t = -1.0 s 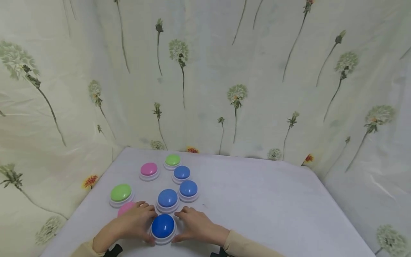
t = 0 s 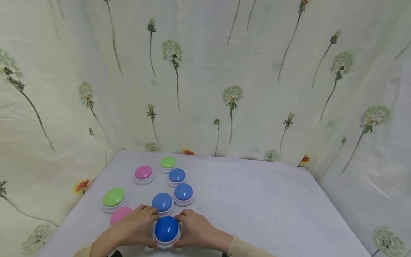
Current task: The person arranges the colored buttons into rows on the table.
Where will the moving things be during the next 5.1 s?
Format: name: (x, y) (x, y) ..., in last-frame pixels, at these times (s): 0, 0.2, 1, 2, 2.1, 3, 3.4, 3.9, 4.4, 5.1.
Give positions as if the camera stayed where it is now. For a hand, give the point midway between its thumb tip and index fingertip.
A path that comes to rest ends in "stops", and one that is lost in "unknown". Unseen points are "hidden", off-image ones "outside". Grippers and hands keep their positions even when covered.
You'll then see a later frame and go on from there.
dark blue button: (166, 231) (176, 227) (214, 212) (220, 184) stops
left hand: (171, 229) (179, 226) (216, 211) (224, 185) (224, 184) (223, 186) (223, 184) (214, 202) (195, 226) (163, 205)
right hand: (181, 230) (189, 226) (226, 213) (231, 185) (231, 185) (230, 185) (232, 182) (220, 194) (210, 210) (191, 209)

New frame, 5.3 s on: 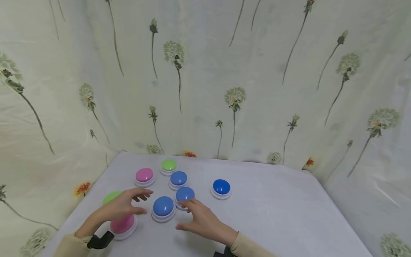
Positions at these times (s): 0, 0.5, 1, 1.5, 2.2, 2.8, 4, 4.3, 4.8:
light blue button: (163, 208) (163, 208) (163, 208) (162, 209) (169, 209) (187, 217) (239, 215) (244, 214) (248, 209)
left hand: (161, 200) (160, 201) (165, 207) (166, 209) (172, 210) (190, 216) (241, 215) (246, 214) (250, 209)
right hand: (186, 211) (180, 212) (179, 211) (177, 212) (183, 210) (201, 217) (253, 218) (256, 215) (261, 210)

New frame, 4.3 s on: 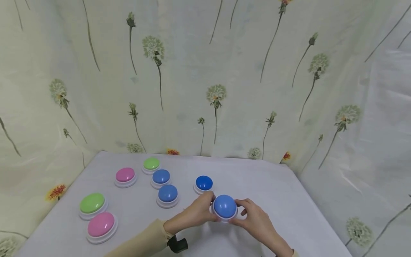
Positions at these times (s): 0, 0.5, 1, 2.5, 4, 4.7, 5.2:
light blue button: (225, 208) (229, 203) (231, 195) (230, 188) stops
left hand: (227, 208) (231, 203) (232, 193) (231, 212) (163, 190) (164, 193) (174, 193)
right hand: (237, 208) (242, 203) (244, 195) (239, 206) (211, 191) (187, 194) (180, 193)

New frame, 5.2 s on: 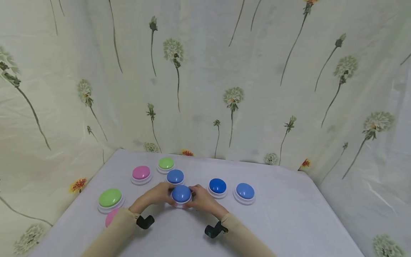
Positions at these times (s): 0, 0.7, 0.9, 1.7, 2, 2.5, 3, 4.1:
light blue button: (181, 196) (181, 197) (184, 198) (209, 216) (220, 225) (236, 229) (252, 226) (271, 214)
left hand: (188, 194) (186, 194) (189, 195) (213, 213) (223, 223) (239, 226) (252, 224) (270, 217)
right hand: (194, 195) (194, 195) (197, 196) (220, 213) (229, 222) (246, 226) (263, 224) (285, 216)

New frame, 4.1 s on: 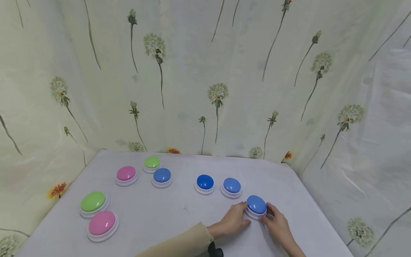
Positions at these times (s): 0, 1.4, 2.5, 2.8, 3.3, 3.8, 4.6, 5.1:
light blue button: (256, 206) (258, 192) stops
left hand: (255, 209) (259, 211) (192, 239) (176, 240) (121, 254) (104, 225) (109, 221) (115, 219)
right hand: (270, 207) (268, 201) (207, 216) (195, 220) (166, 228) (143, 217) (124, 217) (128, 216)

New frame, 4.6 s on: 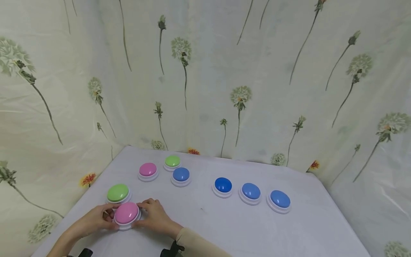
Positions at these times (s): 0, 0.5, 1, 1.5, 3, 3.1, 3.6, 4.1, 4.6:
pink button: (127, 215) (131, 214) (157, 211) (192, 214) (278, 239) (282, 239) (298, 237) (304, 232) (308, 220)
left hand: (131, 214) (136, 212) (162, 209) (196, 210) (277, 234) (282, 234) (296, 233) (302, 232) (309, 230)
right hand: (145, 212) (148, 211) (172, 208) (205, 211) (290, 240) (294, 241) (309, 241) (317, 236) (321, 226)

